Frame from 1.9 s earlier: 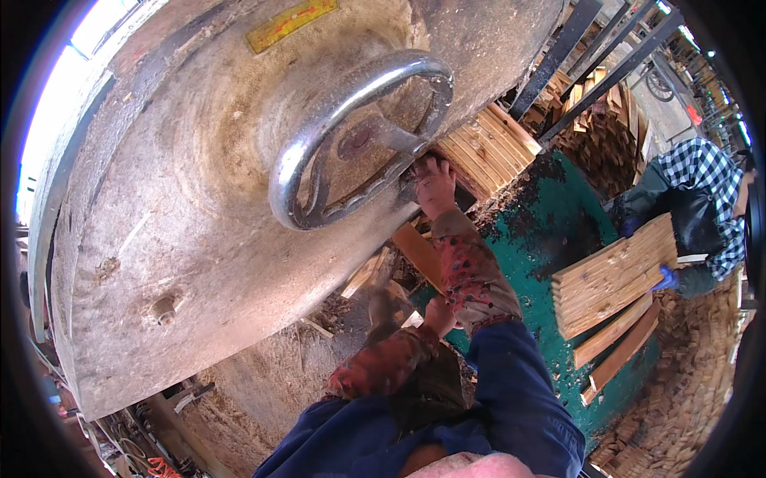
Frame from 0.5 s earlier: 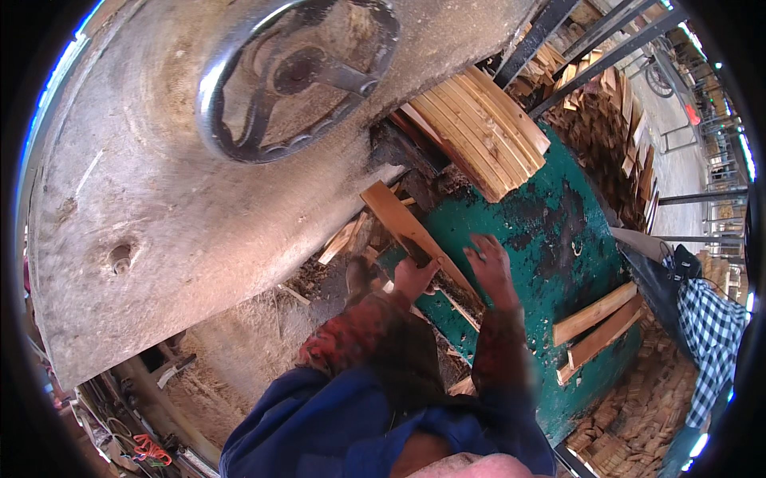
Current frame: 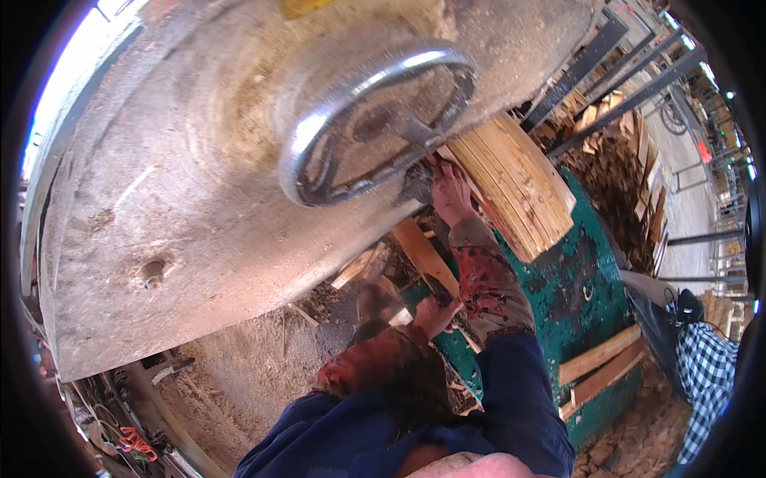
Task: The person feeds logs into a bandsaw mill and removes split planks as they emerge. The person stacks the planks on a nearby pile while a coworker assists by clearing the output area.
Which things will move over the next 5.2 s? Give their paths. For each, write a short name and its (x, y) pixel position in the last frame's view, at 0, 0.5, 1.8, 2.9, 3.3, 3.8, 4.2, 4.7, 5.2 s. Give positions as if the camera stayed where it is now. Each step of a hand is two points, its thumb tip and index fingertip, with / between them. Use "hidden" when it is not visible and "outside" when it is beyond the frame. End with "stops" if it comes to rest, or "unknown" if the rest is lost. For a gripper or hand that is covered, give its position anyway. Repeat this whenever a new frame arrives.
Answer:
bundle of bark-edged wood slabs: (433, 272) (435, 276) (445, 293) (441, 287) (431, 269) (439, 280) (442, 289) (444, 288) (443, 275)
narrow wood offcut: (443, 281) (444, 284) (453, 293) (448, 290) (437, 274) (446, 291) (447, 296) hidden hidden
pointed pale slab with dark bark: (469, 189) (471, 192) (485, 294) (452, 274) (435, 248) (447, 268) (444, 275) hidden hidden
brown bark slab with knot: hidden hidden (448, 214) (448, 214) (433, 205) (457, 252) (466, 295) (461, 294) (455, 282)
left hand: (463, 303)/(455, 307) (462, 297)/(453, 306) (452, 293)/(451, 304) (452, 286)/(440, 310) (455, 287)/(448, 312) (452, 290)/(446, 314) (447, 290)/(443, 306) (458, 298)/(451, 299) (463, 298)/(455, 303)
right hand: (438, 183)/(435, 167) (445, 193)/(448, 183) (466, 332)/(470, 318) (475, 305)/(483, 292) (442, 223)/(450, 205) (471, 277)/(475, 257) (488, 325)/(489, 310) (482, 301)/(487, 287) (461, 207)/(468, 183)

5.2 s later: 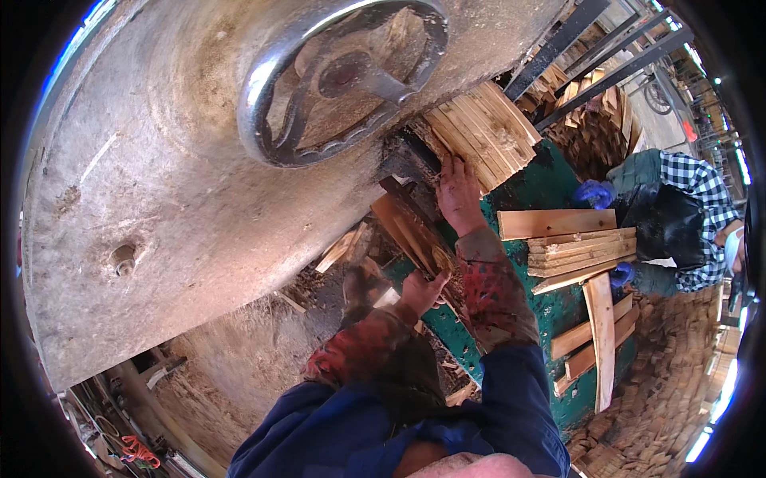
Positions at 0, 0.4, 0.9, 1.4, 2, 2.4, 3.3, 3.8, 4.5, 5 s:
bundle of bark-edged wood slabs: (427, 249) (429, 252) (429, 258) (435, 270) (433, 262) (439, 273) (432, 279) stops
speckled bark slab: (438, 146) (441, 159) (449, 187) (453, 238) (443, 251) (450, 268) (441, 277) (441, 276) (440, 276) (438, 270)
left hand: (449, 271)/(441, 277) (449, 273)/(442, 280) (443, 272)/(437, 274) (431, 261)/(430, 279) (440, 266)/(430, 272) (433, 261)/(418, 269) (429, 271)/(409, 270) (419, 267)/(409, 270) (425, 273)/(415, 279) (431, 274)/(420, 276)
right hand: (442, 178)/(447, 153) (445, 175)/(445, 169) (481, 247)/(480, 236) (504, 328)/(503, 313) (486, 309)/(497, 294) (446, 285)/(462, 267) (440, 293)/(451, 276) stops

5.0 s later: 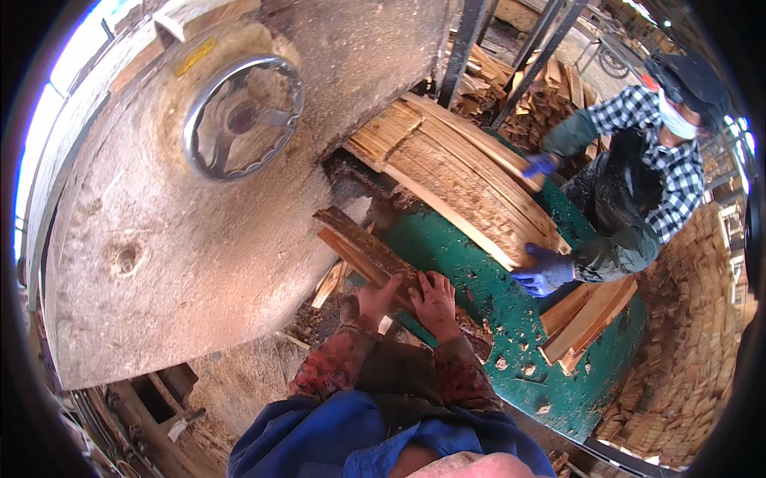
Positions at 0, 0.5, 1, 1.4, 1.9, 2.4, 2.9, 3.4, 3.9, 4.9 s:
bundle of bark-edged wood slabs: (397, 277) (385, 271) (379, 260) (385, 266) (396, 279) (399, 272) (398, 269) (402, 276) (402, 266) (412, 276)
speckled bark slab: (402, 270) (388, 261) (377, 247) (389, 259) (401, 270) (397, 267) (394, 267) (396, 272) (396, 267) (406, 276)
orange-tan wood slab: (363, 155) (363, 155) (361, 168) (377, 185) (414, 245) (417, 254) (409, 253) (416, 257) (416, 256) (425, 252)
thin bark strip: hidden hidden hidden hidden (429, 116) (429, 116) (429, 116) (453, 118) (444, 117) (456, 133)
left hand: (396, 275)/(391, 281) (400, 277)/(397, 286) (407, 279)/(401, 297) (407, 282)/(401, 295) (401, 280)/(397, 287) (402, 277)/(398, 288) (399, 281)/(395, 294) (401, 288)/(395, 289) (397, 287)/(391, 288) (401, 281)/(394, 279)
right hand: (412, 292)/(421, 274) (413, 274)/(419, 253) (362, 184)/(361, 162) (409, 216)/(402, 198) (487, 311)/(481, 296) (446, 294)/(453, 276) (442, 262)/(444, 253) (462, 136)/(471, 128) (458, 149)/(467, 144) (506, 189)/(510, 190)

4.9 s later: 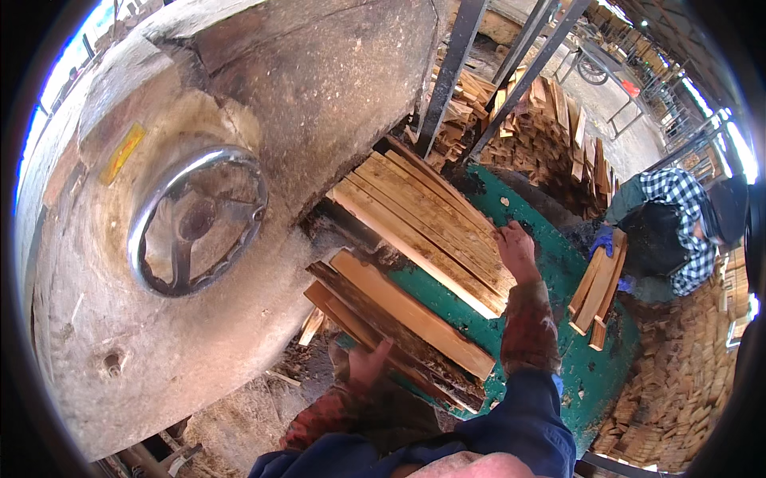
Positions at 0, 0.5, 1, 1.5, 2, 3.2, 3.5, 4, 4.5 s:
bundle of bark-edged wood slabs: (401, 332) (395, 333) (393, 330) (393, 324) (395, 323) (384, 319) (379, 316) (389, 322) (395, 326)
orange-tan wood slab: (413, 311) (411, 313) (407, 304) (415, 309) (416, 311) (391, 288) (395, 291) (402, 296) (408, 304)
thin bark strip: (445, 185) (440, 268) (388, 330) (379, 321) (377, 324) (369, 317) (358, 314) (375, 323) (388, 329)
tan slab with bark back: hidden hidden hidden hidden (336, 222) (336, 222) (334, 228) (365, 259) (413, 331)
left hand: (390, 340)/(382, 335) (386, 340)/(381, 342) (389, 335)/(385, 338) (390, 337)/(386, 334) (391, 336)/(388, 339) (398, 336)/(391, 347) (397, 339)/(394, 344) (399, 338)/(392, 352) (390, 337)/(386, 340)
right hand: (496, 234)/(500, 234) (497, 334)/(497, 326) (453, 371)/(455, 359) (419, 354)/(421, 335) (417, 352)/(422, 334) (388, 276)/(390, 252) (349, 246)/(348, 218) (414, 289)/(409, 272) (475, 374)/(473, 359)

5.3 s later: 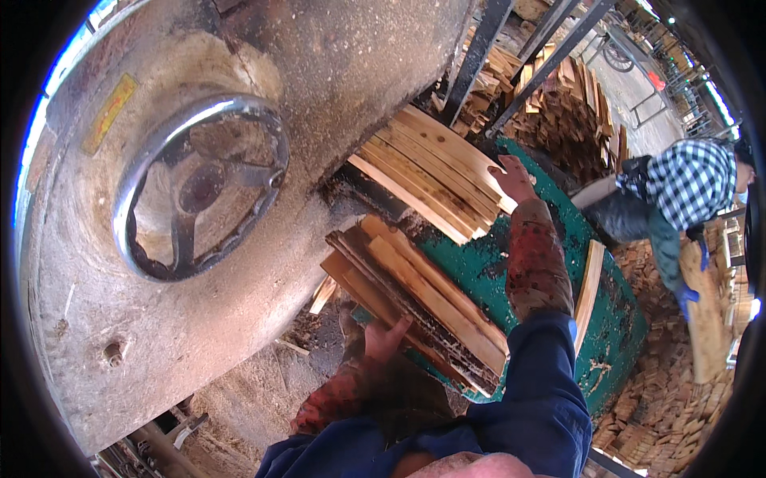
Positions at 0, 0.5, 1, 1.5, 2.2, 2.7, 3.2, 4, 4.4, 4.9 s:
bundle of bark-edged wood slabs: (416, 304) (418, 299) (418, 301) (416, 304) (407, 308) (411, 298) (411, 297) (401, 288) (403, 289) (409, 295)
tan slab with bark back: (436, 301) (440, 298) (437, 299) (438, 298) (434, 295) (430, 293) (430, 301) (407, 273) (403, 272) (427, 291)
wide pale slab with dark bark: (461, 153) (470, 158) (469, 169) (489, 152) (429, 284) (400, 299) (391, 301) (376, 286) (378, 288) (389, 301)
rough dark bark slab: hidden hidden hidden hidden hidden hidden (364, 200) (364, 200) (364, 210) (402, 228)
right hand: (488, 167)/(499, 156) (477, 170)/(486, 164) (488, 181)/(498, 184) (523, 174)/(527, 181) (484, 308)/(488, 313) (448, 342)/(455, 313) (437, 354)/(447, 322) (421, 239)/(435, 211) (399, 228)/(402, 202) (455, 261)/(461, 240)

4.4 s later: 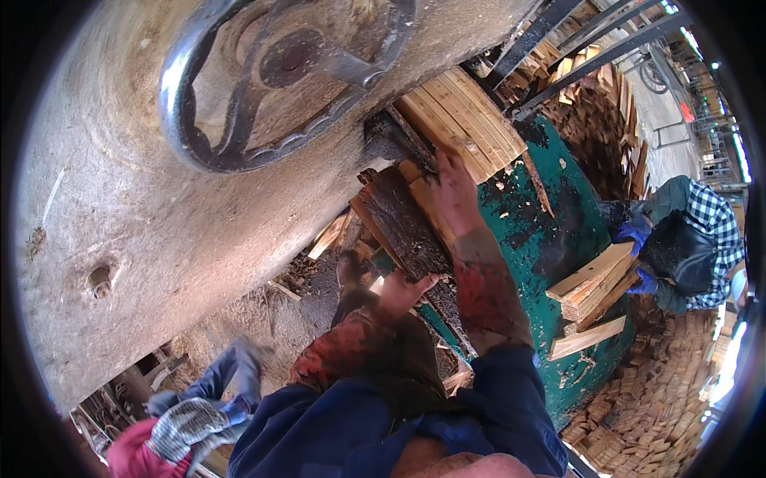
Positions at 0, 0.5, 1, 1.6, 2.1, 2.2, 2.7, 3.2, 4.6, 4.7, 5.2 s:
bundle of bark-edged wood slabs: (425, 241) (429, 249) (430, 255) (434, 257) (432, 258) (432, 260) (433, 260) (441, 258) (425, 240) stops
tan slab with bark back: (440, 221) (457, 242) hidden hidden hidden hidden hidden hidden hidden hidden hidden
wide pale slab with dark bark: (414, 233) (417, 246) (417, 257) (419, 263) (417, 267) (417, 268) (419, 266) hidden hidden hidden hidden
rough dark bark slab: (425, 146) (449, 175) (451, 249) (458, 247) (453, 244) (456, 245) (461, 251) hidden hidden hidden hidden
yellow-brown bark slab: hidden hidden (503, 111) (508, 118) (501, 128) (510, 129) (476, 199) (453, 244) (428, 229) stops
right hand: (433, 179)/(441, 153) (478, 223)/(487, 204) (495, 301)/(499, 290) (532, 145)/(535, 143) (523, 161)/(529, 161) (534, 172)/(543, 165) (510, 289)/(532, 264) (459, 301)/(485, 274) (450, 253)/(460, 239) (447, 257)/(457, 240) (449, 262)/(459, 246)

